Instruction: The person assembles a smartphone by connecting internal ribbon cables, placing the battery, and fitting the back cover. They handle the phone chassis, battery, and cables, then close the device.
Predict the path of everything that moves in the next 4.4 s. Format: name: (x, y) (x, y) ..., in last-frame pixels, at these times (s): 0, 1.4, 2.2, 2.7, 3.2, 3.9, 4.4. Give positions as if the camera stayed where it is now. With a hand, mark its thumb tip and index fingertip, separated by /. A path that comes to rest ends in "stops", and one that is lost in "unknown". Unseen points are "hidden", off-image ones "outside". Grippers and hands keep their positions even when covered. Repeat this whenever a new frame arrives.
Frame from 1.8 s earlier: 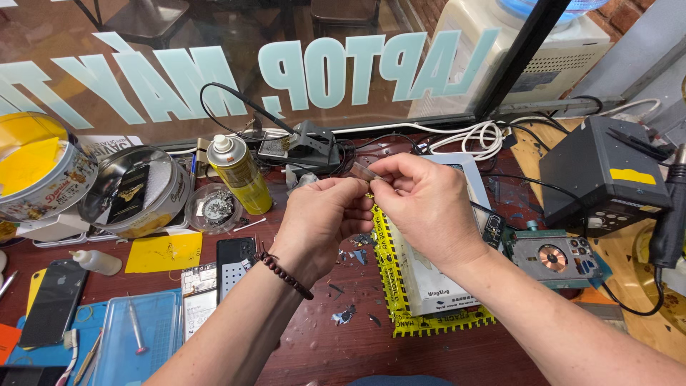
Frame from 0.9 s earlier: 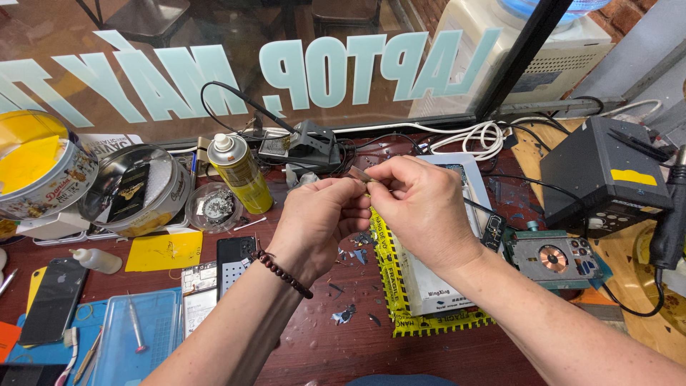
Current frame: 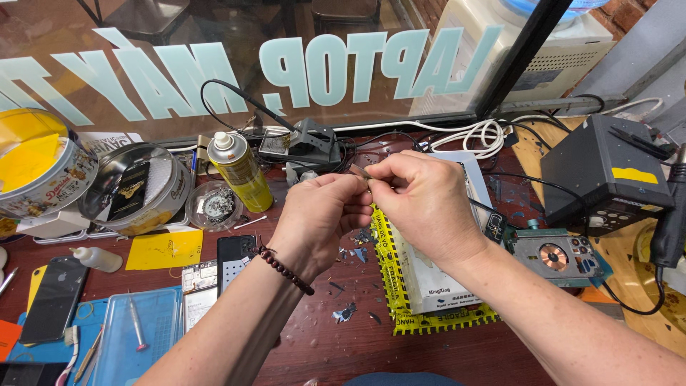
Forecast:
black phone back frame: (490, 222) (490, 222) (490, 222) (490, 222) (490, 222) (490, 222) (436, 223)
small flex cable: (363, 175) (312, 248) (378, 189) (469, 181) (458, 184) (449, 189) hidden
left hand: (363, 181)/(364, 186) (249, 230)/(256, 227) (373, 190)/(381, 194) (441, 174)/(444, 162) (445, 181)/(435, 162) (407, 176)/(408, 159) (418, 181)/(416, 177)
right hand: (376, 179)/(371, 171) (321, 264)/(321, 260) (385, 180)/(380, 178) (474, 172)/(469, 168) (471, 190)/(469, 182) (460, 187)/(461, 184) (442, 187)/(443, 186)

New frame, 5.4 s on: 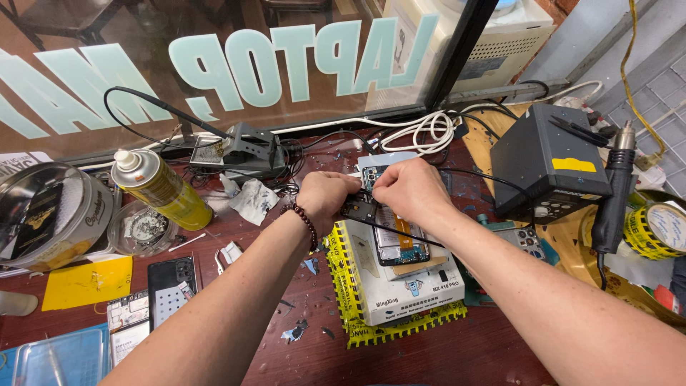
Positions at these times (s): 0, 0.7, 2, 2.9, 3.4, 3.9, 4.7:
black phone back frame: (390, 219) (390, 219) (399, 233) (423, 259) (415, 250) (411, 235) (390, 214)
left hand: (360, 182)/(361, 183) (365, 189)/(363, 184) (369, 192)/(370, 184) (394, 198)/(390, 190) (378, 195)/(375, 187) (360, 162)/(374, 165) (360, 145)/(360, 169)
right hand: (379, 193)/(379, 191) (379, 194)/(381, 193) (386, 201)/(389, 200) (409, 206)/(416, 207) (419, 220)/(418, 218) (404, 215)/(397, 221) (398, 225)/(407, 217)

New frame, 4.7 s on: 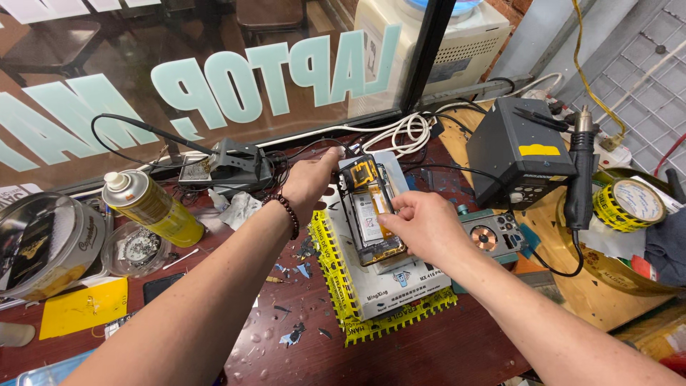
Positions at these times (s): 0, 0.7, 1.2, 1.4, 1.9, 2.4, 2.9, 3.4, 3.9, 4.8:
left hand: (339, 149)/(342, 173) (341, 179)/(348, 169) (344, 179)/(347, 170) (343, 179)/(347, 170) (345, 174)/(347, 171) (345, 174)/(347, 173) (346, 175)/(346, 175) (349, 168)/(348, 174) (349, 171)/(349, 177) (350, 162)/(345, 163)
right hand: (380, 220)/(389, 212) (394, 218)/(402, 202) (395, 220)/(401, 206) (398, 217)/(401, 206) (398, 216)/(400, 201) (398, 215)/(400, 200) (386, 232)/(393, 191) (382, 244)/(393, 193) (385, 250)/(375, 166) (371, 244)/(388, 190)

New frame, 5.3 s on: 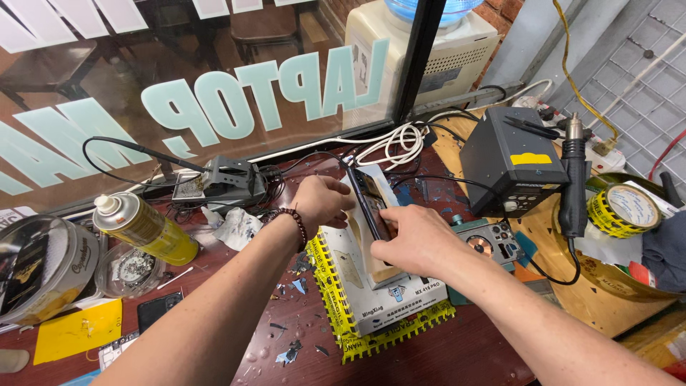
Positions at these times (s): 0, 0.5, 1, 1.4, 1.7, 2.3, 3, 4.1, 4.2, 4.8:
black phone back frame: (371, 210) (389, 191) (386, 211) (384, 206) stops
smartphone body with battery and orange ribbon: (372, 211) (385, 198) (383, 222) (383, 225) (381, 224) stops
left hand: (352, 202)/(351, 195) (363, 186)/(379, 140) (361, 206)/(367, 196) (364, 198)/(371, 189) (366, 196)/(371, 191) (364, 197)/(370, 185) (362, 198)/(369, 189) (354, 193)/(356, 189) stops
right hand: (378, 247)/(380, 224) (408, 226)/(414, 219) (404, 233)/(400, 212) (388, 211)/(379, 189) (389, 209)/(378, 192) (389, 210)/(373, 186) (385, 208)/(372, 185) (383, 210)/(371, 191) (384, 210)/(375, 190) (382, 209)/(367, 188)

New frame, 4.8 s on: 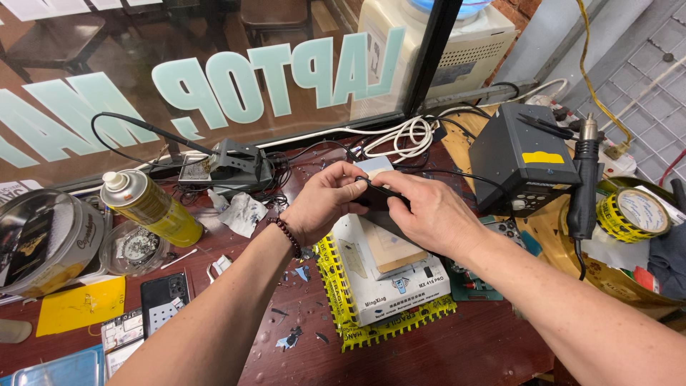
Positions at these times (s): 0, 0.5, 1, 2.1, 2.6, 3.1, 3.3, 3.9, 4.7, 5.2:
black phone back frame: (391, 195) (399, 200) (366, 182) (396, 197) (398, 213) (403, 217) (405, 218) (398, 218) (370, 220) (371, 215)
smartphone body with battery and orange ribbon: (385, 211) (398, 202) (374, 184) (396, 196) (398, 210) (394, 210) (378, 201) (369, 208) (376, 209) (376, 209)
left hand: (361, 184)/(364, 180) (351, 165)/(342, 151) (339, 155)/(374, 168) (404, 207)/(389, 173) (407, 221)/(388, 190) (400, 220)/(376, 185) (364, 194)/(372, 198) (354, 206)/(341, 189) (354, 175)/(364, 172) (359, 165)/(362, 156)
right hand: (391, 199)/(377, 177) (401, 183)/(404, 160) (387, 217)/(373, 181) (398, 182)/(386, 133) (397, 176)/(392, 154) (401, 172)/(398, 162) (423, 170)/(415, 160) (418, 170)/(409, 158) (400, 166)/(385, 150) (400, 174)/(387, 166)

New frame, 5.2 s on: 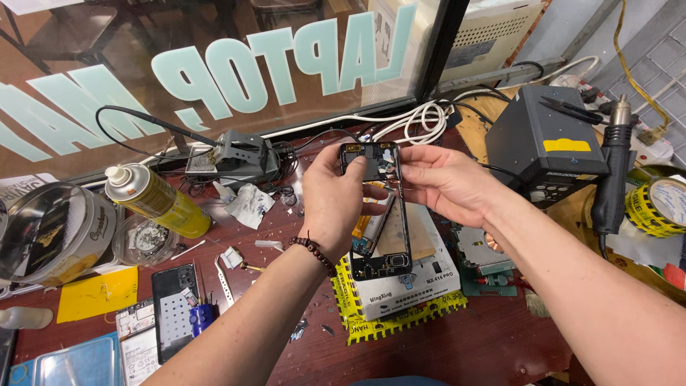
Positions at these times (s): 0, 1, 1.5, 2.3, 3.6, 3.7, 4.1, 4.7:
black phone back frame: (375, 210) (327, 191) (391, 179) (411, 187) (399, 213) (400, 214) (400, 214) (412, 207)
smartphone body with battery and orange ribbon: (371, 223) (371, 223) (371, 223) (328, 179) (340, 193) (342, 195) (325, 188) (349, 197)
left hand: (363, 158)/(365, 149) (297, 153)/(306, 159) (333, 160)/(332, 177) (306, 182)/(318, 179) (321, 198)/(329, 194) (322, 197)/(333, 194) (310, 194)/(319, 189) (332, 196)/(345, 195)
right hand: (407, 167)/(393, 157) (424, 163)/(421, 155) (415, 191)/(410, 188) (433, 193)/(431, 193) (419, 208)/(429, 200) (407, 190)/(410, 182) (385, 179)/(384, 180) (433, 186)/(434, 184)

